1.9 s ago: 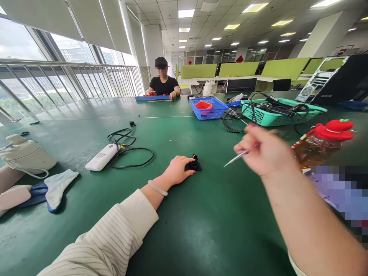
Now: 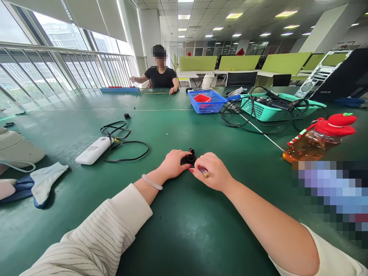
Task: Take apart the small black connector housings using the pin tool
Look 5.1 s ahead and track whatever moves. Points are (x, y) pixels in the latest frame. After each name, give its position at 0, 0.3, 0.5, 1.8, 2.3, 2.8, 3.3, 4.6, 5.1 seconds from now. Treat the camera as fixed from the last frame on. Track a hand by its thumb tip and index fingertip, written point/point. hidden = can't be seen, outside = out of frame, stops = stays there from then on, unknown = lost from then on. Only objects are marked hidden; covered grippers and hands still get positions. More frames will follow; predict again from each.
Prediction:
silver pin tool: (201, 169) (197, 176) (196, 169) (207, 160) (212, 152) (206, 156) (211, 157) (210, 160) (211, 161)
left hand: (190, 166)/(192, 154) (189, 165)/(192, 155) (189, 165)/(192, 155) (191, 164)/(193, 154) (181, 152)/(184, 145) (184, 156)/(187, 154) (187, 163)/(190, 156) (192, 166)/(193, 157) (192, 167)/(193, 158)
right hand: (192, 167)/(200, 173) (189, 173)/(193, 177) (189, 170)/(193, 173) (202, 152)/(203, 164) (210, 148)/(207, 153) (201, 154)/(200, 159) (210, 149)/(206, 160) (211, 152)/(208, 162) (211, 154)/(208, 165)

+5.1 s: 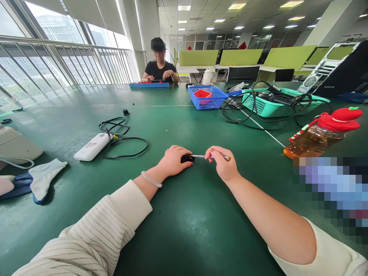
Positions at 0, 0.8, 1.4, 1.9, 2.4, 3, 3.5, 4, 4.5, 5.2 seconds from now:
silver pin tool: (210, 157) (214, 153) (216, 150) (213, 150) stops
black connector housing: (187, 159) (190, 159) (183, 170) (106, 173) (95, 179) (95, 181) (95, 181) (95, 180) (96, 181) (98, 180)
left hand: (192, 163)/(192, 154) (194, 165)/(196, 151) (187, 172)/(190, 170) (115, 173)/(115, 170) (98, 172)/(96, 168) (94, 174)/(95, 167) (89, 172)/(91, 165) (83, 173)/(87, 166) (93, 176)/(96, 169) (95, 174)/(99, 170)
right hand: (210, 150)/(207, 161) (221, 145)/(216, 155) (225, 142)/(221, 150) (221, 143)/(218, 151) (219, 143)/(216, 152) stops

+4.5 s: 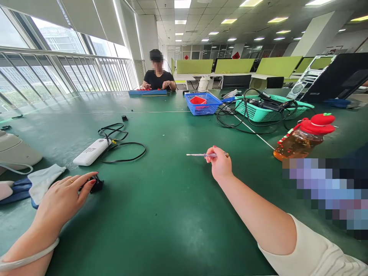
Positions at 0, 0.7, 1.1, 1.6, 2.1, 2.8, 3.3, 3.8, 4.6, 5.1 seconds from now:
silver pin tool: (206, 155) (206, 155) (205, 155) (204, 156) (204, 156) (204, 156) (203, 156) (203, 157) (203, 165) (199, 172)
black connector housing: (95, 185) (97, 184) (96, 184) (95, 185) (94, 185) (93, 186) (92, 185) (93, 187) (186, 163) (182, 161)
right hand: (212, 146)/(209, 156) (211, 146)/(208, 156) (210, 146)/(208, 156) (210, 146)/(207, 156) (209, 146)/(207, 157) (208, 146)/(206, 157) (209, 146)/(206, 157) (207, 145)/(204, 157) (209, 143)/(208, 163) (192, 171)/(195, 177)

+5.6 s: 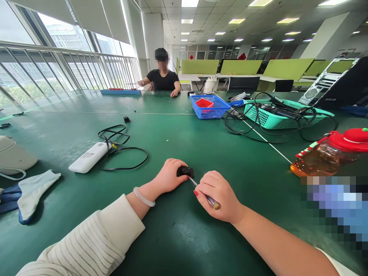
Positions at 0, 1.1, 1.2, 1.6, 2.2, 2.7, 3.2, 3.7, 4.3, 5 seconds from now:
silver pin tool: (205, 194) (199, 200) (199, 201) (200, 200) (200, 199) (202, 197) (203, 197) (202, 196) (209, 182) (215, 180)
right hand: (197, 190)/(198, 198) (189, 200)/(195, 204) (189, 201)/(196, 204) (190, 199)/(196, 204) (191, 196)/(196, 202) (193, 193)/(197, 199) (195, 192)/(198, 199) (194, 192)/(197, 198) (202, 179)/(204, 186) (208, 170)/(209, 184)

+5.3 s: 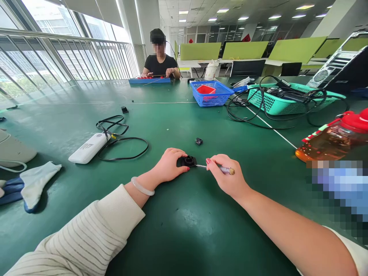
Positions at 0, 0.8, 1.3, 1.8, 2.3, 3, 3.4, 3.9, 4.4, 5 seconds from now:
silver pin tool: (216, 169) (215, 167) (222, 151) (213, 146) (216, 148) (216, 149) (217, 148) (218, 149) (216, 149) (215, 149)
black connector housing: (187, 162) (188, 163) (189, 162) (189, 161) (187, 157) (187, 160) (198, 163) (160, 189) (89, 183) (89, 183)
small black connector insert: (198, 141) (198, 141) (198, 141) (198, 142) (193, 153) (192, 156) hidden hidden hidden hidden
left hand: (188, 169)/(188, 158) (189, 168)/(190, 159) (179, 152)/(185, 145) (189, 159)/(191, 152) (189, 162)/(190, 148) (192, 164)/(192, 152) (204, 167)/(201, 158) (163, 191)/(167, 185) (91, 170)/(94, 164) (86, 178)/(91, 172)
right hand: (208, 160)/(211, 174) (208, 160)/(208, 172) (218, 149)/(215, 152) (210, 145)/(207, 145) (219, 141)/(212, 146) (221, 141)/(215, 148) (224, 139)/(217, 146) (224, 139)/(218, 146) (222, 140)/(215, 147) (221, 140)/(214, 148)

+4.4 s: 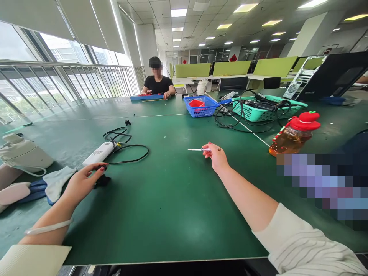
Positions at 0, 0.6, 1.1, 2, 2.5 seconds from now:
left hand: (106, 168)/(106, 166) (100, 176)/(102, 174) (101, 177)/(105, 173) (95, 175)/(96, 164) (106, 178)/(112, 168)

